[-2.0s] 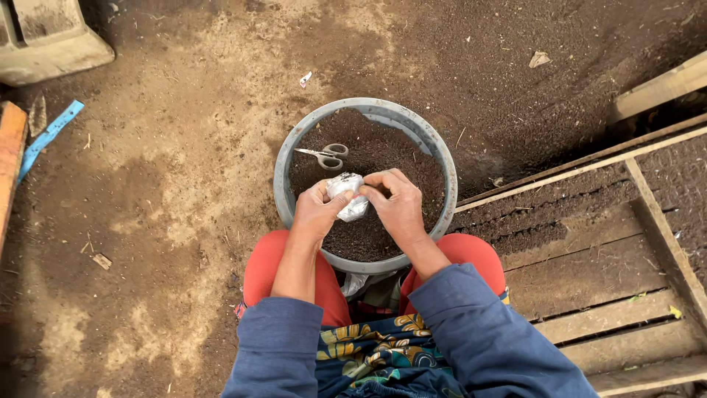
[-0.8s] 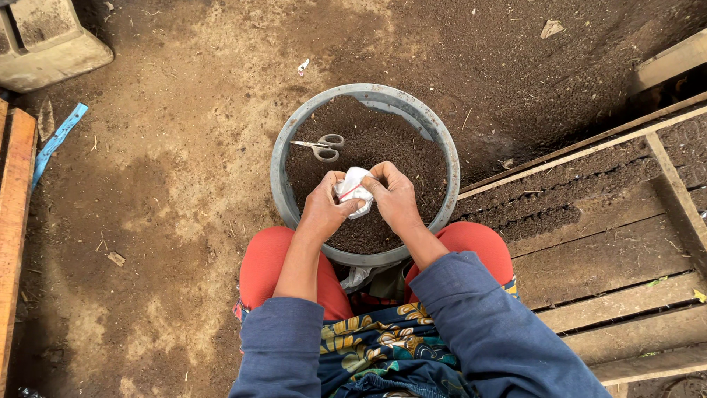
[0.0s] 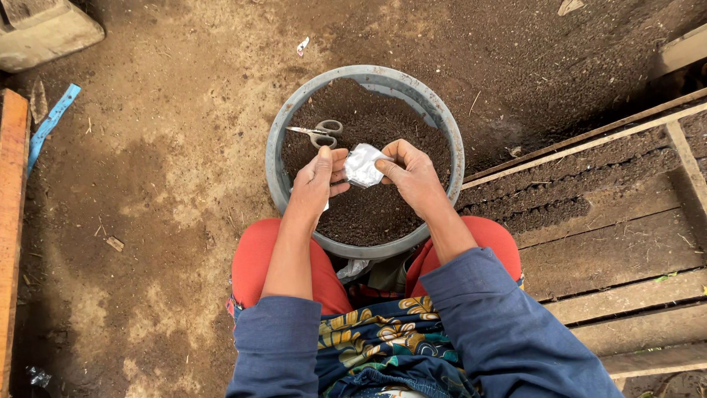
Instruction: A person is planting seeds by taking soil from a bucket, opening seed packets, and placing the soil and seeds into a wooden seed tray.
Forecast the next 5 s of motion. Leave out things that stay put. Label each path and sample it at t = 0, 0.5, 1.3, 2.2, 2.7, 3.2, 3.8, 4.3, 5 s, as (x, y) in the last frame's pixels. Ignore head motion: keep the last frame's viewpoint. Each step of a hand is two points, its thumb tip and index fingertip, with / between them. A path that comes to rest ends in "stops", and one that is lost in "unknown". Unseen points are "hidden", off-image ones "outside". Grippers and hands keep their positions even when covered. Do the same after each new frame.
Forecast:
loose stack of small plastic bags: (365, 166) (365, 168) (357, 181) (364, 222) stops
small clear seedling bag: hidden hidden hidden (370, 196) (371, 187) (373, 184) (367, 194) (387, 193) (386, 183)
left hand: (327, 149)/(346, 151) (355, 154)/(350, 160) (352, 145)/(361, 170) (361, 180)/(363, 183) (366, 165)/(366, 173) (361, 167)/(363, 157) (353, 181)/(358, 189) (381, 188)/(391, 181) (387, 186)/(390, 170)
right hand: (374, 160)/(380, 160) (382, 145)/(376, 160) (365, 153)/(371, 180) (388, 166)/(386, 147) (369, 171)/(372, 165) (372, 169)/(373, 166) (378, 195)/(372, 164) (405, 127)/(400, 133) (402, 198)/(390, 189)

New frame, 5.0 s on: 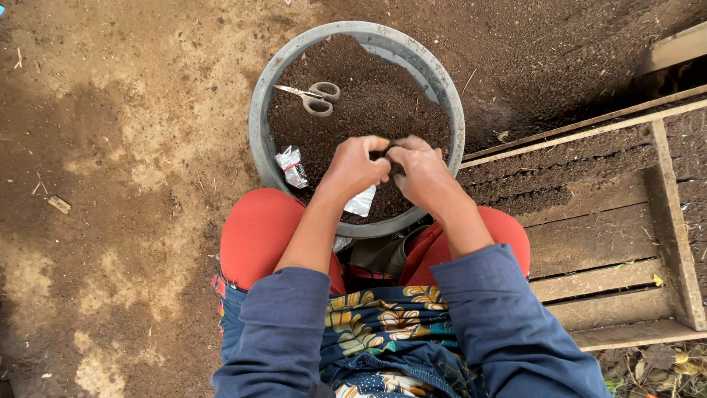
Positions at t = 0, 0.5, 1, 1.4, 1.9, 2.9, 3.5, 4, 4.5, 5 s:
small clear seedling bag: (383, 159) (377, 150) (387, 162) (401, 162) (577, 171) hidden hidden hidden hidden hidden
small clear seedling bag: hidden hidden hidden hidden hidden hidden (356, 164) (369, 159) (352, 168) (373, 169)
left hand: (385, 163)/(387, 146) (393, 167)/(385, 157) (399, 179)/(393, 150) (388, 175)/(387, 167) (511, 182)/(511, 185) (354, 167)/(338, 161) (351, 158)/(349, 148) (363, 151)/(368, 153) (341, 155)/(352, 159) (374, 172)/(368, 159)
right hand: (400, 177)/(387, 166) (399, 164)/(388, 119) (404, 100)/(397, 129) (405, 170)/(398, 152) (568, 183)/(575, 168) (532, 141)/(532, 134) (353, 159)/(359, 138) (358, 171)/(371, 167) (357, 157)/(360, 124) (387, 103)/(377, 111)

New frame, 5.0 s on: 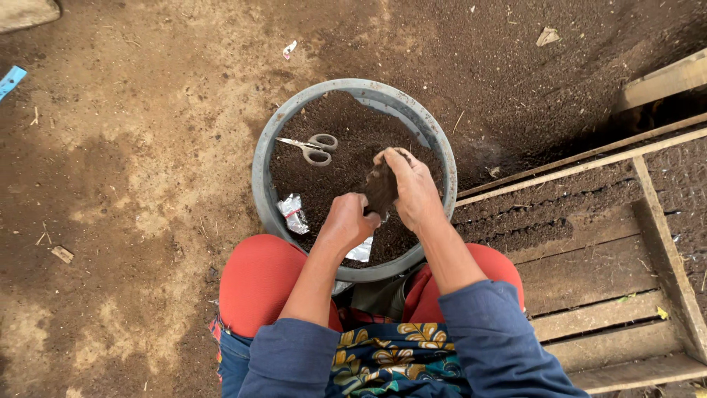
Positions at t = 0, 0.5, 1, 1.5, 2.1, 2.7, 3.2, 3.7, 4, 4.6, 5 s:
small clear seedling bag: (373, 211) (373, 205) (370, 195) (376, 205) (505, 196) hidden hidden hidden hidden hidden hidden
small clear seedling bag: hidden hidden hidden hidden hidden hidden hidden (355, 201) (357, 204) (349, 203) (372, 217)
left hand: (374, 214)/(368, 201) (366, 210)/(376, 188) (383, 211)/(375, 206) (391, 220)/(382, 195) (426, 206)/(430, 180) (556, 247)/(561, 233) (334, 227)/(328, 221) (346, 202)/(343, 187) (350, 189)/(348, 197) (339, 200)/(349, 202) (368, 215)/(377, 206)
right hand: (384, 152)/(375, 159) (387, 220)/(375, 213) (377, 219)/(382, 200) (381, 162)/(379, 187) (498, 202)/(503, 187) (563, 224)/(562, 228) (473, 166)/(469, 160) (353, 192)/(359, 178) (354, 194)/(356, 189) (373, 242)/(367, 184) (389, 155)/(383, 162)

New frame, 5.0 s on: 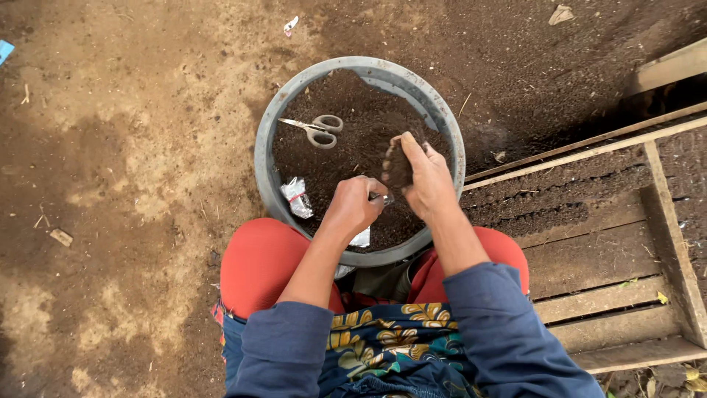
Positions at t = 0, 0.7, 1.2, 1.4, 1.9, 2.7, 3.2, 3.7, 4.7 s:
small clear seedling bag: (380, 199) (381, 188) (377, 180) (382, 189) (387, 194) (604, 200) hidden hidden hidden
small clear seedling bag: hidden hidden hidden hidden hidden hidden (341, 197) (356, 181) (369, 203)
left hand: (377, 196)/(386, 188) (373, 187)/(386, 166) (388, 196)/(385, 180) (401, 200)/(385, 174) (395, 210)/(395, 186) (353, 219)/(345, 215) (343, 207)/(336, 196) (345, 170)/(342, 170) (370, 192)/(360, 202)
right hand: (400, 134)/(394, 142) (395, 203)/(385, 195) (393, 188)/(389, 181) (423, 128)/(413, 146) (384, 209)/(378, 183) (602, 206)/(604, 199) (573, 192)/(575, 199) (355, 183)/(360, 169) (401, 183)/(391, 156)

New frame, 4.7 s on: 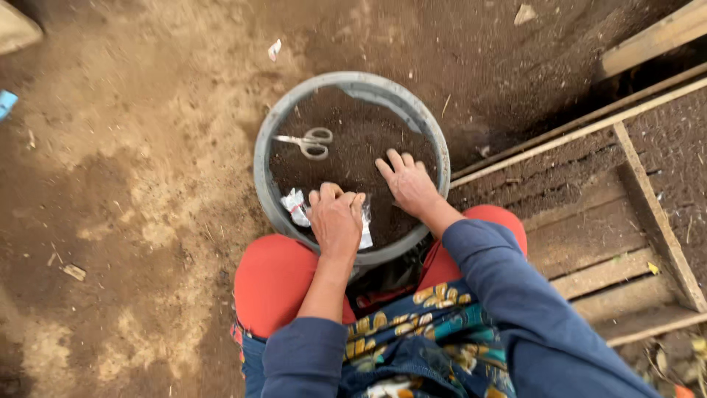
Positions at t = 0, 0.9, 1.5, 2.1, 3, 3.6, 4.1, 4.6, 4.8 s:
small clear seedling bag: (363, 208) (367, 193) (353, 192) (372, 196) (364, 183) (373, 194) (379, 196) (545, 161) (606, 183)
left hand: (363, 197)/(355, 208) (358, 187)/(359, 172) (339, 189)/(348, 193) (372, 199)/(365, 188) (378, 195)/(371, 183) (393, 201)/(375, 179) (383, 209)/(378, 192) (459, 190)/(462, 170) (559, 237)/(570, 229)
right hand: (391, 186)/(379, 163) (369, 196)/(376, 189) (374, 159)/(382, 133) (373, 138)/(365, 146) (388, 186)/(371, 152) (388, 128)/(386, 152) (381, 205)/(371, 182) (538, 173)/(540, 155) (593, 197)/(596, 183)

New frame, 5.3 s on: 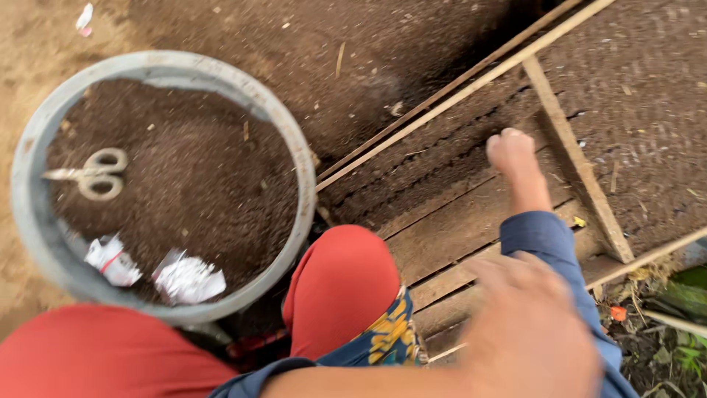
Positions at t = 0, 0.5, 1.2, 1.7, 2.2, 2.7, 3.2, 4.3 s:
small clear seedling bag: hidden hidden hidden (186, 247) (185, 244) (155, 253) (142, 244) (185, 245)
right hand: (497, 139)/(502, 144) (464, 117)/(475, 99) (238, 212)/(234, 187) (178, 237)/(180, 221) (163, 231)/(167, 224) (160, 248)/(164, 245) (140, 262)/(142, 250) (143, 213)/(136, 222)

